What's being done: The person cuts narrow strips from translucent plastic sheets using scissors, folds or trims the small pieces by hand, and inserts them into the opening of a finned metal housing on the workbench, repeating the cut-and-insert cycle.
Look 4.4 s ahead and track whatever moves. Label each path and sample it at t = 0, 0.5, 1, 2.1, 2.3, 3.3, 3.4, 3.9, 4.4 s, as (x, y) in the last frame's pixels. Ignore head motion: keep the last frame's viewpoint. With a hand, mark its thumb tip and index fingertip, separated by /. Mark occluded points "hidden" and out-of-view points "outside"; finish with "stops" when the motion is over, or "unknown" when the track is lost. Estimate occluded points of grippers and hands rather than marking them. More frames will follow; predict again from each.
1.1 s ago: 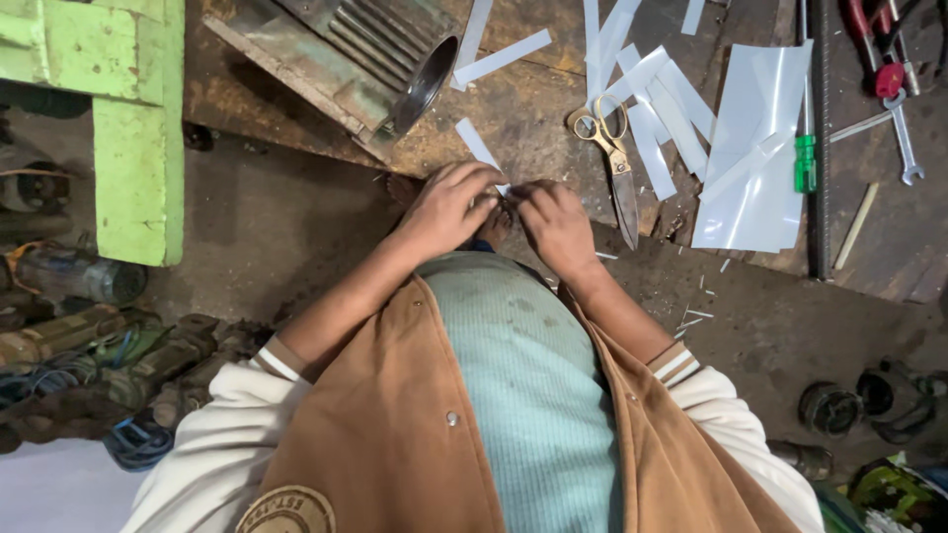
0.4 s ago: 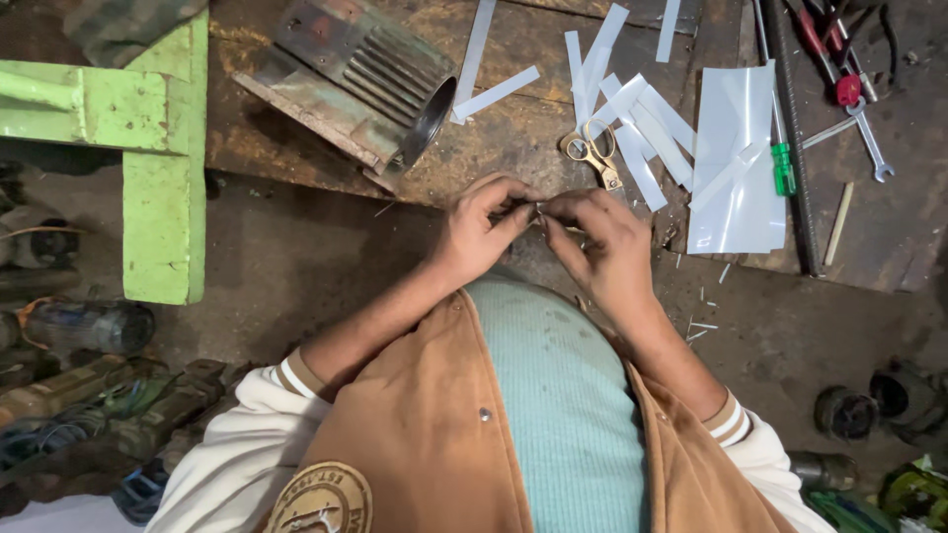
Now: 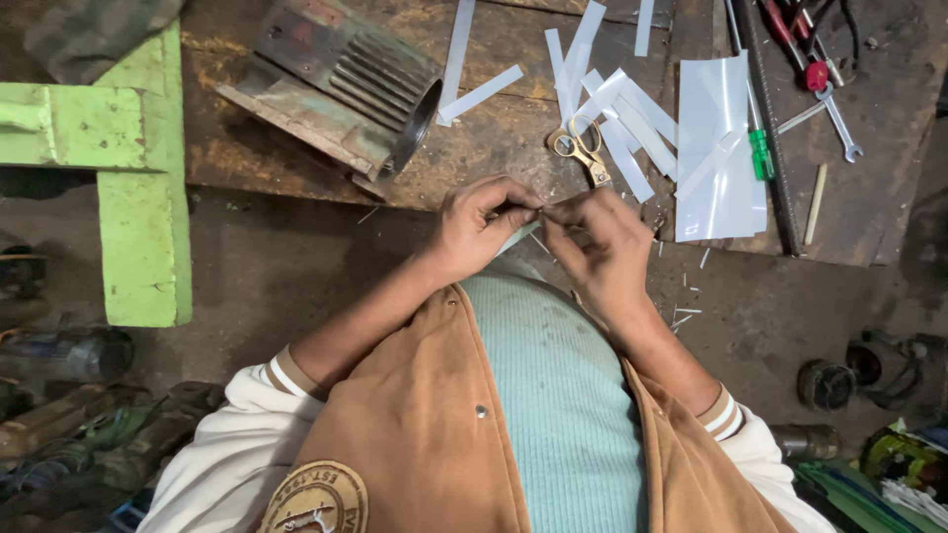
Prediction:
narrow translucent plastic strip: (518, 237) (538, 194) (520, 187) (452, 232) (446, 240) (469, 144) (471, 136) (505, 146) (503, 148)
brass-handled scissors: (594, 167) (594, 167) (594, 167) (594, 167) (594, 167) (594, 167) (587, 158) (563, 175) (561, 178)
left hand: (529, 211)/(532, 199) (525, 197)/(516, 179) (509, 212)/(509, 173) (463, 204)/(470, 191) (463, 206)/(466, 196) (531, 194)/(534, 186) (540, 173)/(541, 166) (539, 189)/(552, 156) (532, 195)/(549, 163)
right hand: (550, 221)/(558, 214) (553, 196)/(554, 187) (535, 192)/(540, 186) (481, 233)/(487, 212) (473, 237)/(482, 218) (552, 209)/(562, 191) (574, 177)/(594, 144) (556, 166)/(569, 146) (550, 173)/(556, 156)

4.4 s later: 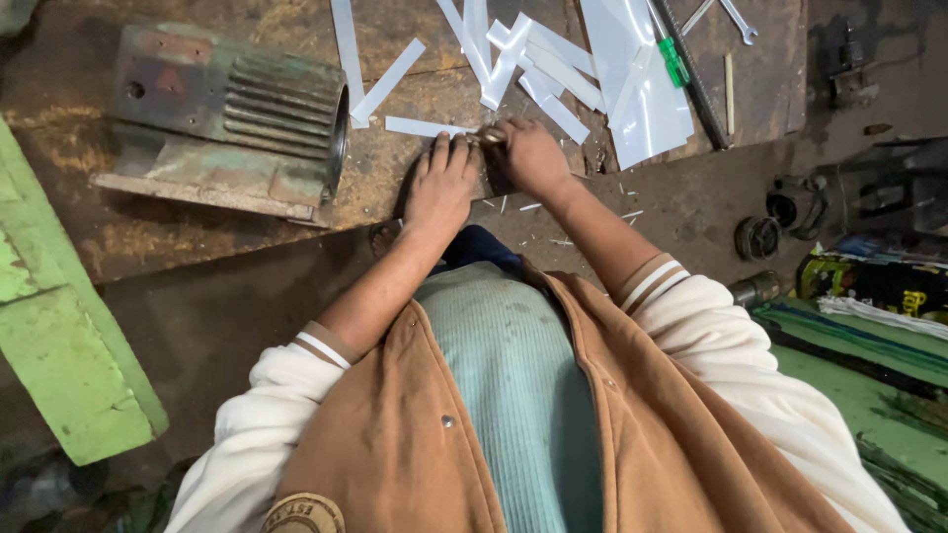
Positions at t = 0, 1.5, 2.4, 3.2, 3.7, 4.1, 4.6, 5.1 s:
narrow translucent plastic strip: (427, 129) (415, 102) (425, 129) (404, 151) (389, 166) (384, 149) (340, 144) (338, 143)
brass-handled scissors: (493, 141) (539, 166) (495, 147) (509, 121) (526, 129) stops
left hand: (472, 167)/(478, 130) (493, 122)/(489, 112) (462, 172)/(480, 129) (452, 126)/(455, 105) (384, 164)/(380, 159) (313, 146)/(298, 125) (223, 129)/(208, 101) (222, 126)/(218, 110)
right hand: (482, 139)/(481, 120) (508, 147)/(514, 137) (482, 137)/(487, 112) (482, 140)/(491, 99) (408, 180)/(402, 150) (377, 158)/(372, 137) (339, 148)/(336, 131) (332, 147)/(333, 131)

